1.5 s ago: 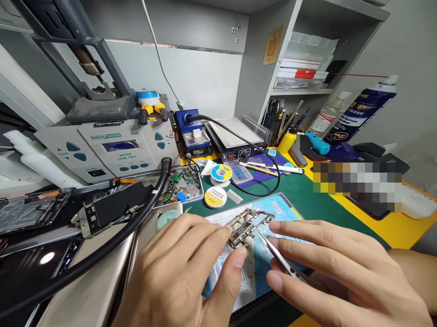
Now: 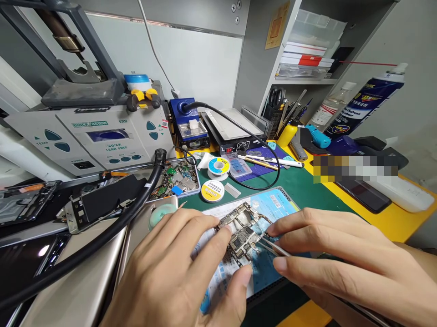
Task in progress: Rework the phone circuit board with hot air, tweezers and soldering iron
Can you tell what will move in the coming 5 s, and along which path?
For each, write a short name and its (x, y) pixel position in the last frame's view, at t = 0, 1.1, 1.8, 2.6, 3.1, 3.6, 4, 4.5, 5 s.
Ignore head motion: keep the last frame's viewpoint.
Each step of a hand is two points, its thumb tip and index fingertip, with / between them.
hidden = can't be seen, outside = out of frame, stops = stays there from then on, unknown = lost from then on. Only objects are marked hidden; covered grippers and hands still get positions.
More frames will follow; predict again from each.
metal tweezers: (321, 283) (328, 277) (330, 281) (331, 284) (335, 285) (347, 276) (355, 254) (358, 244) (359, 264)
left hand: (243, 260)/(241, 234) (224, 248)/(234, 232) (227, 253)/(234, 235) (228, 257)/(235, 237) (228, 255)/(233, 233) (229, 258)/(235, 236) (224, 259)/(234, 234) (225, 260)/(234, 236) (215, 243)/(233, 229)
right hand: (298, 266)/(274, 267) (300, 256)/(274, 257) (298, 265)/(273, 261) (281, 310)/(272, 279) (296, 274)/(278, 277) (291, 291)/(275, 275) (292, 254)/(275, 246) (289, 251)/(278, 245) (303, 264)/(312, 263)

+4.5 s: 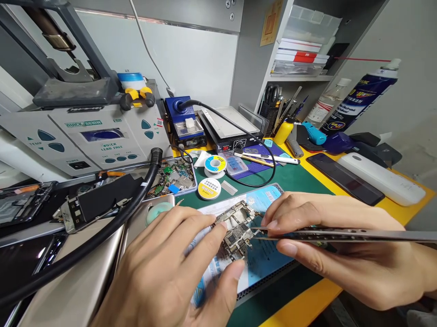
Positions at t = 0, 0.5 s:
metal tweezers: (345, 235) (345, 254)
left hand: (220, 255)/(229, 231) (210, 239)/(227, 225)
right hand: (281, 245)/(270, 239) (294, 256)/(300, 255)

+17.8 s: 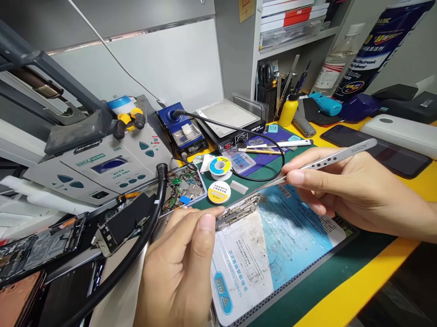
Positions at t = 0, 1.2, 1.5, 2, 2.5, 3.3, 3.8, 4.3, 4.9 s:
phone circuit board: (238, 212) (238, 213) (248, 233) (248, 234) (248, 235) (242, 217) (251, 246) stops
metal tweezers: (318, 165) (317, 169) (329, 167) (339, 189) (342, 193) (361, 203) (374, 215) (353, 233) (349, 237)
left hand: (214, 212)/(221, 208) (216, 215)/(232, 227) (224, 255)/(234, 242) unknown
right hand: (286, 175)/(284, 177) (286, 183)/(285, 183) (298, 181)/(300, 179) (300, 226)/(326, 220) (301, 231)/(317, 215) (294, 225)/(303, 219) (312, 228)/(339, 243) (297, 256)/(315, 262) (301, 260)/(313, 269)

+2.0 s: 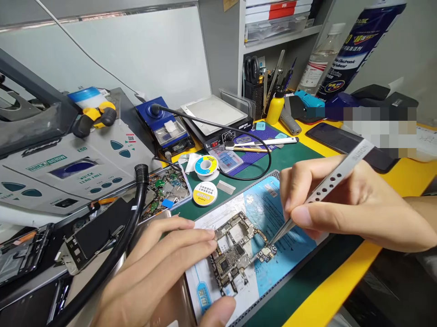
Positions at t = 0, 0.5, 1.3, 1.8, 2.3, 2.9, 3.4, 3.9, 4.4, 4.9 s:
phone circuit board: (233, 239) (233, 240) (226, 221) (236, 251) (234, 253) (234, 254) (233, 253) (232, 252) (228, 245) (231, 246)
metal tweezers: (323, 190) (326, 195) (345, 206) (357, 218) (336, 235) (333, 240) (332, 240) (332, 238) (331, 224) (309, 184)
right hand: (284, 231)/(310, 224) (285, 237)/(301, 219) (278, 230)/(286, 226) (296, 232)/(323, 249) (282, 261)/(300, 268) (286, 265)/(298, 276) (286, 262)/(293, 276) (284, 264)/(291, 277) (288, 259)/(297, 265) (276, 226)/(260, 205)

